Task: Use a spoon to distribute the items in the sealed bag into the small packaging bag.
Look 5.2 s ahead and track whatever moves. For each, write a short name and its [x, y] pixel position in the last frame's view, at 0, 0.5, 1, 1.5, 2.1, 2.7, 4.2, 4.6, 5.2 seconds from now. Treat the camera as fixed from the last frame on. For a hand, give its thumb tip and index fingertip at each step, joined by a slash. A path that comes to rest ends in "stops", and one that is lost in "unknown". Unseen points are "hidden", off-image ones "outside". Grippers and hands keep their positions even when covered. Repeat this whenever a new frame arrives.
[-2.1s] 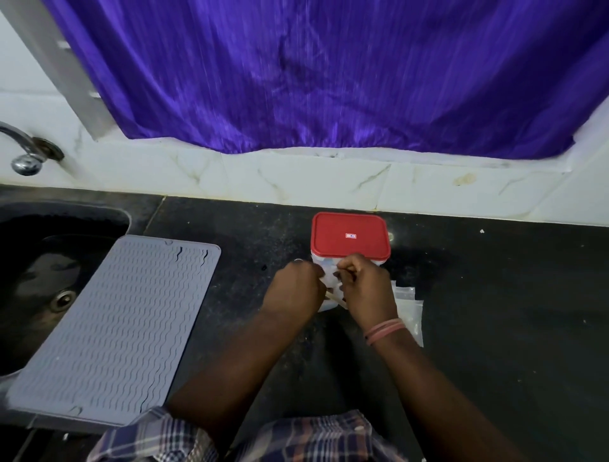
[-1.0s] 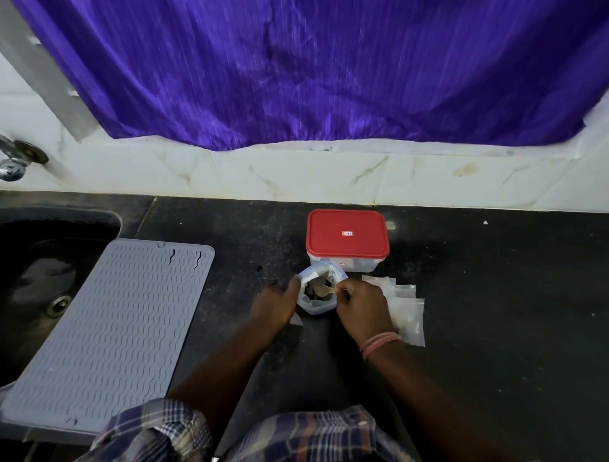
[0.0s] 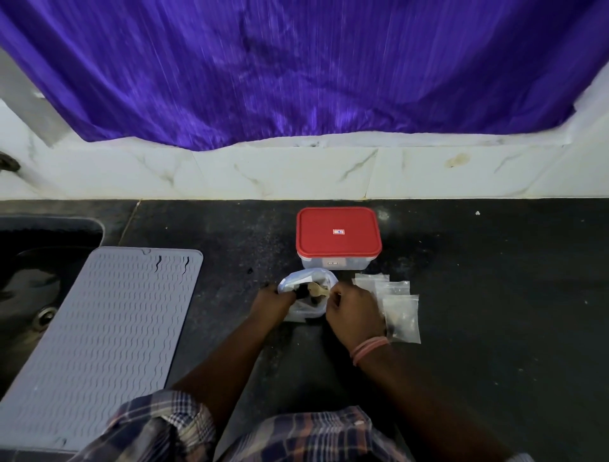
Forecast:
small wooden spoon: [323, 291] [325, 299] [331, 293] [310, 291] [304, 288] [299, 290] [332, 293] [332, 297] [331, 302]
large clear bag with blue zip seal: [308, 291] [314, 296] [311, 291] [311, 291] [311, 291] [311, 291] [325, 288] [323, 290] [319, 292]
small clear zip bag: [296, 313] [299, 315] [280, 303] [282, 299] [283, 291] [293, 297] [310, 317] stops
left hand: [295, 297]/[297, 295] [297, 302]/[301, 298] [269, 282]/[277, 296] [274, 296]/[284, 294] [270, 280]/[279, 291] [280, 294]/[285, 306] [304, 310]/[316, 285] [300, 300]/[306, 288] [296, 303]/[300, 291]
right hand: [333, 297]/[332, 302] [344, 302]/[334, 303] [353, 299]/[343, 302] [335, 294]/[331, 297] [330, 286]/[321, 292] [309, 311]/[301, 307] [350, 295]/[343, 300] [350, 297]/[343, 300] [353, 310]/[343, 311]

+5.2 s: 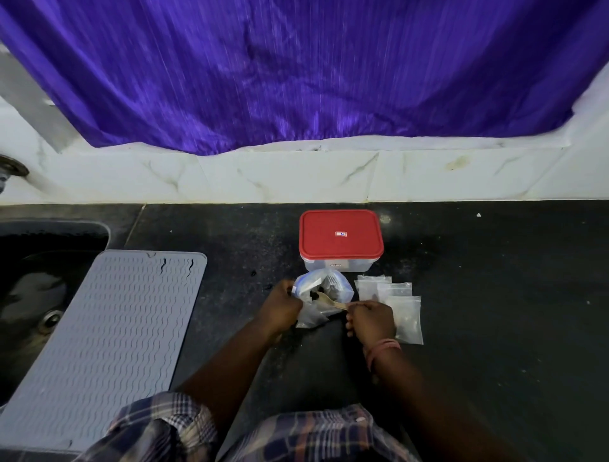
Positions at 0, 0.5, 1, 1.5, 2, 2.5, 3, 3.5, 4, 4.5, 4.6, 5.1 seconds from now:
small wooden spoon: [334, 303] [338, 297] [336, 289] [314, 294] [303, 292] [330, 286] [326, 297] [323, 290] [322, 296] [326, 300] [328, 299] [323, 304]
large clear bag with blue zip seal: [323, 292] [319, 289] [314, 288] [309, 287] [309, 287] [312, 289] [318, 289] [316, 290] [311, 290] [322, 289] stops
small clear zip bag: [309, 316] [305, 316] [292, 308] [276, 309] [279, 323] [279, 331] [291, 325] [287, 330] [284, 332] [266, 316] stops
left hand: [300, 304]/[303, 293] [294, 306]/[296, 296] [290, 297]/[284, 290] [283, 288]/[282, 290] [275, 295]/[278, 303] [288, 280]/[286, 296] [296, 273]/[293, 277] [301, 280]/[305, 275] [297, 270]/[299, 266] [314, 301]/[295, 304] [329, 313]/[325, 319] [322, 307]/[314, 306]
right hand: [356, 311]/[346, 312] [355, 297]/[346, 297] [360, 295]/[354, 297] [333, 290]/[329, 295] [327, 303]/[309, 291] [344, 293]/[342, 295] [339, 301]/[340, 309] [336, 299]/[336, 303] [334, 297]/[334, 302] [337, 297]/[340, 303] [338, 296]/[340, 302] [336, 298]/[334, 304]

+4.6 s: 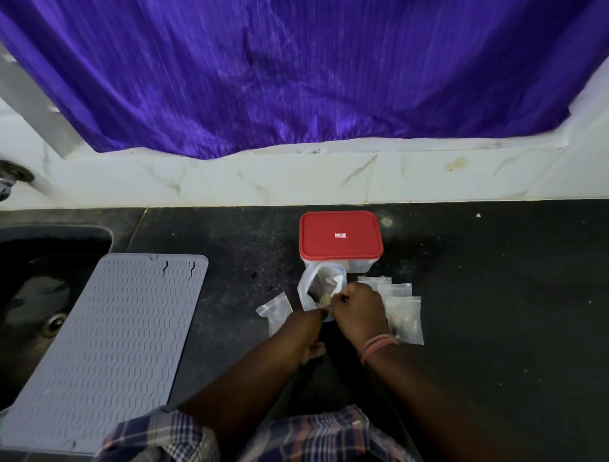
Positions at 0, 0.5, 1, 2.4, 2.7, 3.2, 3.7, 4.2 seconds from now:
large clear bag with blue zip seal: [322, 288] [320, 289] [323, 293] [322, 304] [324, 301] [325, 307] stops
left hand: [329, 313]/[325, 320] [322, 307]/[314, 306] [310, 302]/[311, 307] [303, 300]/[304, 301] [319, 301]/[313, 303] [310, 310]/[307, 307] [309, 303]/[314, 297] [306, 295]/[312, 297]
right hand: [338, 296]/[340, 302] [336, 298]/[334, 304] [335, 295]/[332, 303] [337, 305]/[328, 295] [342, 299]/[334, 291] [344, 317]/[341, 306] [344, 315]/[335, 310] [344, 314]/[335, 315]

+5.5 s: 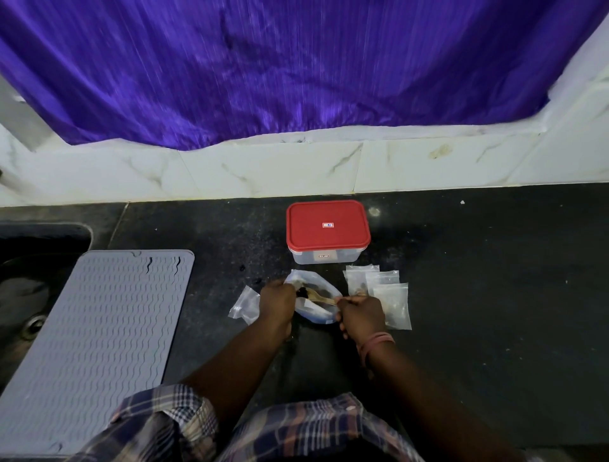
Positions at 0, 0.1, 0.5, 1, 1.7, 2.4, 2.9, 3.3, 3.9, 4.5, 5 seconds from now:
small wooden spoon: [322, 299] [322, 299] [321, 299] [326, 294] [326, 283] [303, 300] [302, 292] [293, 300] [327, 283] [329, 285] [330, 287]
small clear zip bag: [245, 305] [245, 305] [245, 305] [245, 305] [260, 312] [274, 324] [265, 312] [268, 316] [264, 305] [278, 287] [299, 251]
left hand: [295, 290]/[301, 285] [296, 288]/[301, 284] [296, 284]/[301, 283] [294, 283]/[298, 279] [230, 284]/[232, 281] [257, 330]/[257, 329] [255, 300]/[265, 299] [259, 304]/[269, 303] [250, 291]/[259, 295] [276, 259]/[282, 264] [277, 258]/[283, 253]
right hand: [340, 296]/[332, 306] [339, 296]/[332, 306] [339, 297]/[331, 306] [345, 297]/[339, 310] [347, 285]/[340, 296] [315, 302]/[309, 317] [310, 294]/[313, 316] [295, 327]/[284, 313] [336, 292]/[330, 290] [287, 274]/[283, 256] [321, 226]/[316, 232]

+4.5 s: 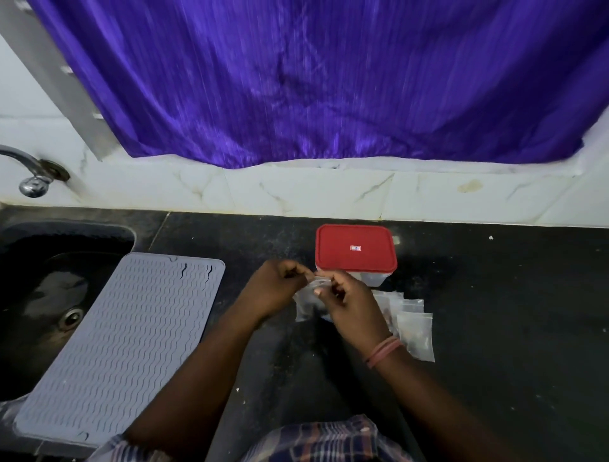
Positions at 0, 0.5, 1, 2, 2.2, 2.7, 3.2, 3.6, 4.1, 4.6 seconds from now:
small clear zip bag: [311, 300] [335, 267] [328, 276] [328, 271] [328, 267] [333, 275] [364, 305] [412, 331] [420, 337] [416, 338]
left hand: [309, 274]/[314, 280] [309, 274]/[315, 269] [326, 259]/[330, 256] [315, 255]/[322, 258] [310, 251]/[319, 253] [318, 256]/[328, 258] [352, 282]/[356, 289] [389, 306]/[392, 311] [358, 302]/[371, 306] [332, 311]/[319, 305]
right hand: [317, 290]/[315, 272] [354, 247]/[348, 252] [339, 255]/[334, 260] [347, 253]/[341, 257] [346, 250]/[341, 254] [343, 260]/[338, 260] [368, 284]/[367, 292] [412, 311]/[407, 310] [423, 318]/[421, 318] [360, 313]/[363, 309]

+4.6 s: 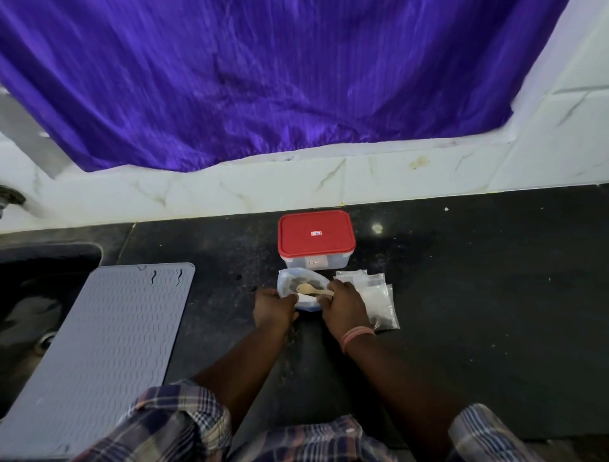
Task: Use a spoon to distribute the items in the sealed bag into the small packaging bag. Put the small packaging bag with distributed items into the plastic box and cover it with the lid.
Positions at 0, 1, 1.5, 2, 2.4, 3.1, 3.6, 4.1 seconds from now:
small wooden spoon: [317, 291] [360, 251] [356, 256] [351, 262] stops
large clear bag with blue zip seal: [304, 289] [291, 283] [294, 286] [271, 284] [269, 302] [253, 282] [277, 269] [246, 268]
left hand: [298, 296]/[286, 293] [281, 296]/[280, 297] [283, 297]/[282, 297] [283, 298]/[279, 285] [265, 302]/[275, 284] [243, 279]/[244, 282] [287, 289]/[292, 276] [234, 268]/[234, 273]
right hand: [323, 294]/[327, 291] [366, 257]/[364, 256] [354, 252]/[351, 261] [293, 298]/[297, 299] [290, 309]/[301, 302] [278, 280]/[277, 267] [302, 276]/[310, 262] [264, 297]/[278, 293]

